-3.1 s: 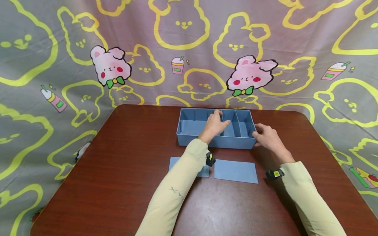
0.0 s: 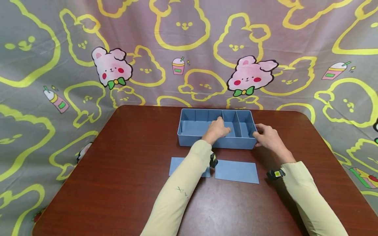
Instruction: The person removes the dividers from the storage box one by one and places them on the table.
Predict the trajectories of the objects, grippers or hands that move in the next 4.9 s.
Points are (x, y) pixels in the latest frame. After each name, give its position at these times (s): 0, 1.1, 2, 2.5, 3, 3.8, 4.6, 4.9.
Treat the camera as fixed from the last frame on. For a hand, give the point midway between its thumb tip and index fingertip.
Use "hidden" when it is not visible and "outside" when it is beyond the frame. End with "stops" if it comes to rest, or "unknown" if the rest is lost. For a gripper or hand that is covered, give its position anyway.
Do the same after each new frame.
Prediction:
blue plastic divider: (224, 125) (224, 123) (224, 122) (224, 121) (224, 119) (223, 117) (221, 113) (219, 112)
left hand: (226, 123) (225, 119) (225, 116) (225, 115) (225, 115) (225, 113) (219, 108) (217, 108)

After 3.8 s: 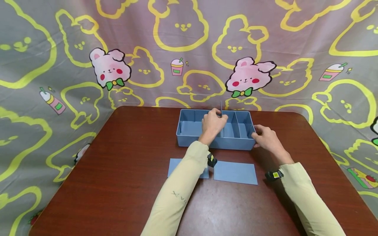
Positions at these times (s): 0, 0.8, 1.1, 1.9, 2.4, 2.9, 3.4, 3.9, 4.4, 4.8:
blue plastic divider: (221, 118) (219, 114) (218, 113) (212, 112) (206, 112) (200, 114) (192, 114) (186, 116) (181, 118) (176, 118)
left hand: (223, 114) (217, 109) (216, 109) (209, 108) (203, 111) (196, 112) (186, 112) (180, 115) (175, 117) (170, 117)

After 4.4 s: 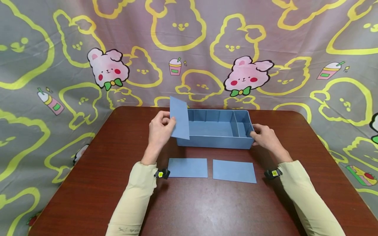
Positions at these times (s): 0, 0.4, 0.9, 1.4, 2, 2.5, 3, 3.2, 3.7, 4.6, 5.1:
blue plastic divider: (180, 118) (174, 119) (168, 118) (163, 122) (160, 127) (159, 132) (158, 139) (158, 142) (158, 147) stops
left hand: (174, 117) (168, 117) (162, 117) (158, 121) (155, 128) (154, 133) (153, 140) (152, 142) (153, 149) stops

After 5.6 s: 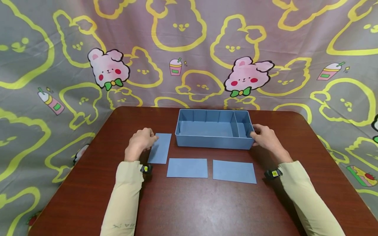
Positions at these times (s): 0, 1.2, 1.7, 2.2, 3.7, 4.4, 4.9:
left hand: (155, 140) (181, 125) (192, 123) (200, 120) (226, 116) (238, 119) (239, 121)

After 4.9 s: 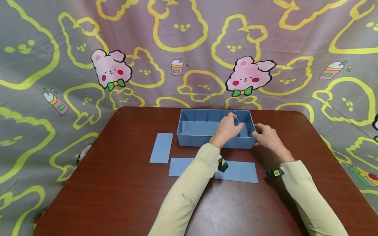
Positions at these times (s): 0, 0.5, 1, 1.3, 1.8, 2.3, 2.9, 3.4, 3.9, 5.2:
left hand: (240, 120) (242, 121) (242, 123) (241, 123) (241, 126) (241, 130) (240, 131) (238, 123) (239, 121) (241, 127)

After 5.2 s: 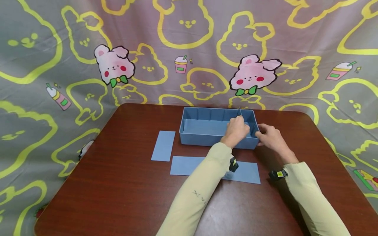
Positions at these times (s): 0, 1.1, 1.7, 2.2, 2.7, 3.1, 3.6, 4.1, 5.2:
blue plastic divider: (242, 118) (242, 116) (242, 115) (244, 114) (246, 114) (246, 116) (241, 116) (235, 116) (220, 117)
left hand: (245, 127) (247, 123) (247, 120) (247, 119) (244, 113) (241, 111) (234, 113) (228, 113) (213, 113)

